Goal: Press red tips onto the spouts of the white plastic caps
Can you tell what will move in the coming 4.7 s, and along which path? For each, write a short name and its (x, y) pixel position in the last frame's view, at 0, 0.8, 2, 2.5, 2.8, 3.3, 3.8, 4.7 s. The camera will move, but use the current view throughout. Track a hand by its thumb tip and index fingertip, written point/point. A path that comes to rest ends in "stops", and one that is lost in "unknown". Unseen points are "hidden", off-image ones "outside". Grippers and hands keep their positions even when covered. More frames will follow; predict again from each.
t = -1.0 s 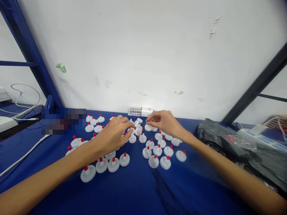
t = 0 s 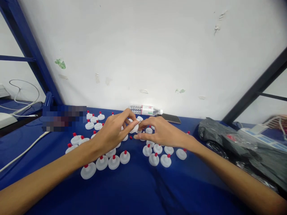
white plastic spout cap: (134, 127) hidden (129, 120) (130, 121) (131, 121) (135, 125) (136, 124) (135, 128)
small red tip: (131, 138) (131, 138) (136, 147) (139, 132) (142, 124) (140, 117) (139, 118) hidden
left hand: (139, 122)/(135, 123) (129, 113)/(126, 124) (133, 121)/(134, 113) (134, 123)/(135, 115) (135, 123)/(134, 115) (140, 128)/(139, 111) (139, 129)/(140, 115) (140, 130)/(141, 120)
right hand: (136, 136)/(137, 135) (138, 136)/(134, 137) (139, 151)/(134, 149) (141, 146)/(132, 146) (143, 125)/(136, 116) (139, 121)/(142, 117) (137, 121)/(141, 119) (136, 122)/(136, 125)

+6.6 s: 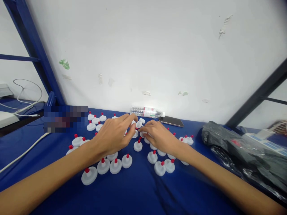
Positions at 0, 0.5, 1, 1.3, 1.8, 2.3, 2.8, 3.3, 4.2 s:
white plastic spout cap: hidden (141, 133) (141, 133) (140, 124) (135, 124) (136, 124) (136, 126) (135, 125) (134, 118)
left hand: (134, 125)/(136, 123) (133, 124)/(135, 125) (132, 125)/(134, 128) (139, 129)/(140, 116) (134, 126)/(137, 118) (134, 127)/(137, 119) (135, 129)/(139, 122) (135, 129)/(138, 122) (132, 123)/(136, 114)
right hand: (144, 134)/(140, 136) (149, 124)/(141, 123) (146, 127)/(144, 128) (145, 120)/(144, 122) (148, 131)/(144, 132) (150, 133)/(145, 134) (149, 134)/(147, 136) (153, 132)/(146, 134) (158, 121)/(153, 122)

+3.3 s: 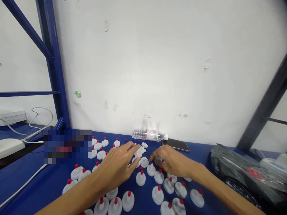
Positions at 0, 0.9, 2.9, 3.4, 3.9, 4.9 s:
white plastic spout cap: (139, 153) (137, 147) hidden outside outside outside
left hand: (138, 157)/(141, 149) (136, 151)/(139, 141) unknown
right hand: (157, 160)/(150, 162) (161, 146)/(157, 148) unknown

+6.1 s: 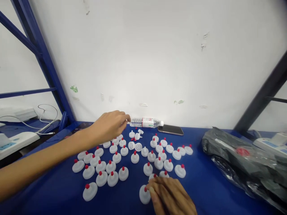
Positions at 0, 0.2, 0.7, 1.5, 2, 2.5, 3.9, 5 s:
white plastic spout cap: (132, 134) (132, 134) (132, 134) (132, 134) (132, 134) (136, 126) (152, 133) (126, 136)
left hand: (125, 123)/(128, 123) (123, 122)/(125, 123) (127, 130)/(125, 129) (131, 128)/(133, 130) (130, 131)/(132, 132) (135, 123)/(136, 125) (144, 130)/(149, 134) (125, 133)/(130, 133)

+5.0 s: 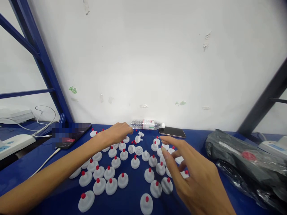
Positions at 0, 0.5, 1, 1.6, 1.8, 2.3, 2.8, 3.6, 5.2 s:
white plastic spout cap: (138, 139) (138, 139) (143, 131) (166, 145) (164, 148) (162, 149) (161, 152) (162, 152) (137, 179)
small red tip: hidden hidden hidden hidden (136, 145) hidden hidden (157, 144) (137, 174)
left hand: (125, 135)/(131, 136) (138, 141)/(143, 138) (145, 134)/(147, 130) (154, 131)/(153, 138) (135, 132)/(135, 136) (135, 142)/(137, 147) (134, 141)/(135, 146) (155, 145)/(160, 145) unknown
right hand: (166, 151)/(160, 140) (166, 153)/(159, 143) (169, 150)/(163, 143) (170, 148)/(168, 141) (168, 149)/(166, 144) (167, 152)/(164, 146) (166, 151)/(160, 147) (173, 153)/(160, 149) (171, 152)/(164, 147)

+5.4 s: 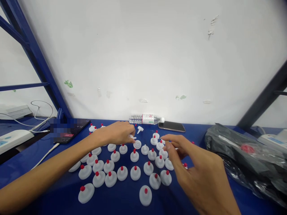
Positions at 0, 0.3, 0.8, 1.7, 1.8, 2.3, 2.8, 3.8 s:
white plastic spout cap: (132, 137) (149, 132) (164, 142) (163, 144) (162, 146) (158, 149) (156, 147) (132, 141)
left hand: (135, 142)/(132, 139) (155, 137)/(151, 135) (146, 138)/(145, 135) (135, 143)/(135, 145) (137, 140)/(138, 142) (157, 135)/(159, 134) (160, 138)/(160, 136) (133, 139)/(132, 141)
right hand: (171, 146)/(163, 141) (161, 146)/(160, 133) (165, 144)/(163, 140) (163, 147)/(160, 141) (163, 147)/(159, 143) (160, 149)/(153, 144) (158, 151)/(153, 141) (168, 143)/(163, 139)

